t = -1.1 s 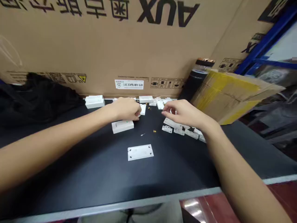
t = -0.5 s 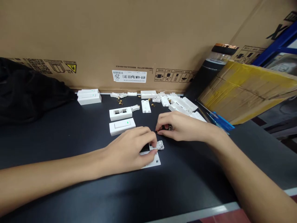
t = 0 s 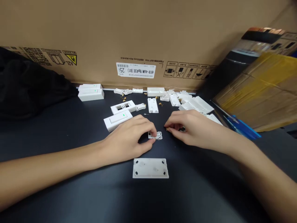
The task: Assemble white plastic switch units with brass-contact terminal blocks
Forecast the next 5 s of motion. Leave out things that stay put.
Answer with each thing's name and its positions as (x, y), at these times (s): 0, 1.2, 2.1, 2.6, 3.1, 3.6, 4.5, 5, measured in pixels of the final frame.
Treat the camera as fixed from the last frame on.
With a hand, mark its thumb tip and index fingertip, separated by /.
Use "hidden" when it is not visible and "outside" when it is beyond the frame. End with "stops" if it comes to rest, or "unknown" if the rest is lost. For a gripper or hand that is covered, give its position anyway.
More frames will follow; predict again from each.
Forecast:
white terminal block base: (156, 135) (156, 139) (161, 141) (151, 141) (154, 139) (155, 137) (157, 140) (158, 140)
small brass contact: (166, 129) (158, 137) (163, 138) (156, 139) (150, 139) (151, 137) hidden hidden
small brass contact: hidden hidden hidden (168, 126) (164, 128) (160, 134) (159, 137) (158, 137)
left hand: (152, 139)/(154, 137) (155, 144)/(155, 136) (151, 145)/(161, 144) (158, 155)/(156, 143) (154, 145)/(156, 137) (155, 145)/(155, 136) (156, 145)/(156, 142) (157, 146)/(158, 141)
right hand: (172, 129)/(166, 131) (165, 136)/(160, 139) (170, 111)/(166, 113) (171, 124)/(168, 127) (170, 127)/(169, 129) (166, 134)/(164, 137) (164, 135)/(162, 140) (165, 136)/(161, 142)

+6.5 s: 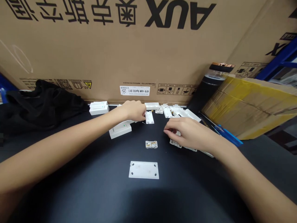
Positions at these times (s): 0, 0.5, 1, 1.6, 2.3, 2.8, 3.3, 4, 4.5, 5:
brass rocker contact: hidden hidden hidden hidden (156, 121) (161, 123) (158, 135) hidden hidden hidden
left hand: (145, 119)/(142, 118) (140, 122)/(140, 124) (134, 124)/(135, 127) (138, 122)/(139, 123) (158, 120)/(155, 120) (158, 121)/(159, 125) (146, 149)/(150, 139) (143, 150)/(146, 148) (149, 140)/(147, 137) (146, 138)/(147, 139)
right hand: (168, 131)/(166, 135) (167, 134)/(166, 137) (165, 137)/(166, 141) (165, 137)/(166, 141) (159, 124)/(158, 125) (159, 125)/(161, 125) (162, 139)/(160, 142) (161, 135)/(160, 138) (153, 140)/(153, 145) (154, 141)/(153, 144)

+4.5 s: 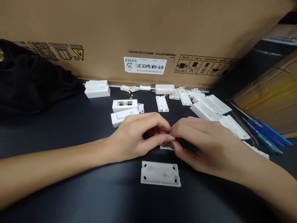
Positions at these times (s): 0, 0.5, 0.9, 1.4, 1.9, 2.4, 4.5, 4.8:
brass rocker contact: hidden hidden (169, 137) (170, 134) (169, 137) (167, 143) stops
left hand: (171, 138)/(169, 134) (167, 135)/(169, 136) (164, 140)/(168, 139) (163, 137)/(168, 138) (162, 149)/(169, 134) (162, 148)/(162, 147) stops
right hand: (176, 137)/(175, 144) (177, 139)/(175, 143) (180, 136)/(171, 142) (179, 137)/(175, 139) (179, 139)/(175, 143) (177, 143)/(176, 150) (181, 149)/(177, 154) (184, 149)/(178, 155)

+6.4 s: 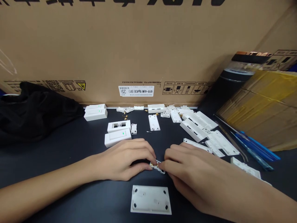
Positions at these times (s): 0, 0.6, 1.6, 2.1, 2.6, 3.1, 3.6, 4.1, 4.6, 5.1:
left hand: (153, 169)/(158, 167) (150, 163)/(159, 169) (151, 165)/(159, 168) (151, 168)/(159, 169) (151, 169)/(157, 168) (152, 170)/(156, 169) (152, 171)/(157, 170) (152, 171)/(156, 168) (152, 170)/(157, 167) (152, 174)/(156, 163)

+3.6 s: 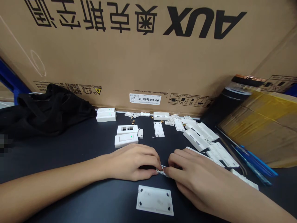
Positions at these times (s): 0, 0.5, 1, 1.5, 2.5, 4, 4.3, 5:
left hand: (157, 173)/(161, 173) (157, 173)/(160, 171) (157, 172)/(161, 170) (157, 176)/(161, 166) (136, 129)/(132, 132) (134, 122)/(131, 126) (140, 131)/(139, 129) (139, 117)/(139, 116)
right hand: (177, 174)/(175, 180) (178, 174)/(176, 182) (178, 175)/(177, 183) (179, 173)/(178, 182) (185, 157)/(184, 161) unknown

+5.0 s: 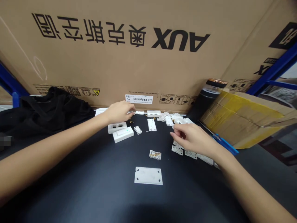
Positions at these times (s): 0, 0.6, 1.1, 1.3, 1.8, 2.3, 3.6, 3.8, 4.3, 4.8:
white terminal block piece: (177, 150) (177, 150) (177, 150) (177, 150) (177, 150) (177, 150) (177, 150) (177, 150) (175, 149) (167, 148)
left hand: (135, 114)/(135, 114) (124, 116)/(127, 114) (136, 112)/(138, 111) (142, 117)/(144, 115) (143, 118)/(144, 117) (126, 119)/(131, 115) (136, 115)/(136, 113) (139, 111)/(137, 110) (134, 123)/(135, 123) (147, 131)/(145, 133)
right hand: (173, 135)/(183, 140) (174, 135)/(185, 140) (174, 135)/(184, 140) (175, 135)/(185, 139) (175, 137)/(185, 142) (174, 138)/(185, 142) (194, 153)/(195, 148) (196, 160)/(196, 154) (176, 153)/(176, 151) (170, 147)/(168, 145)

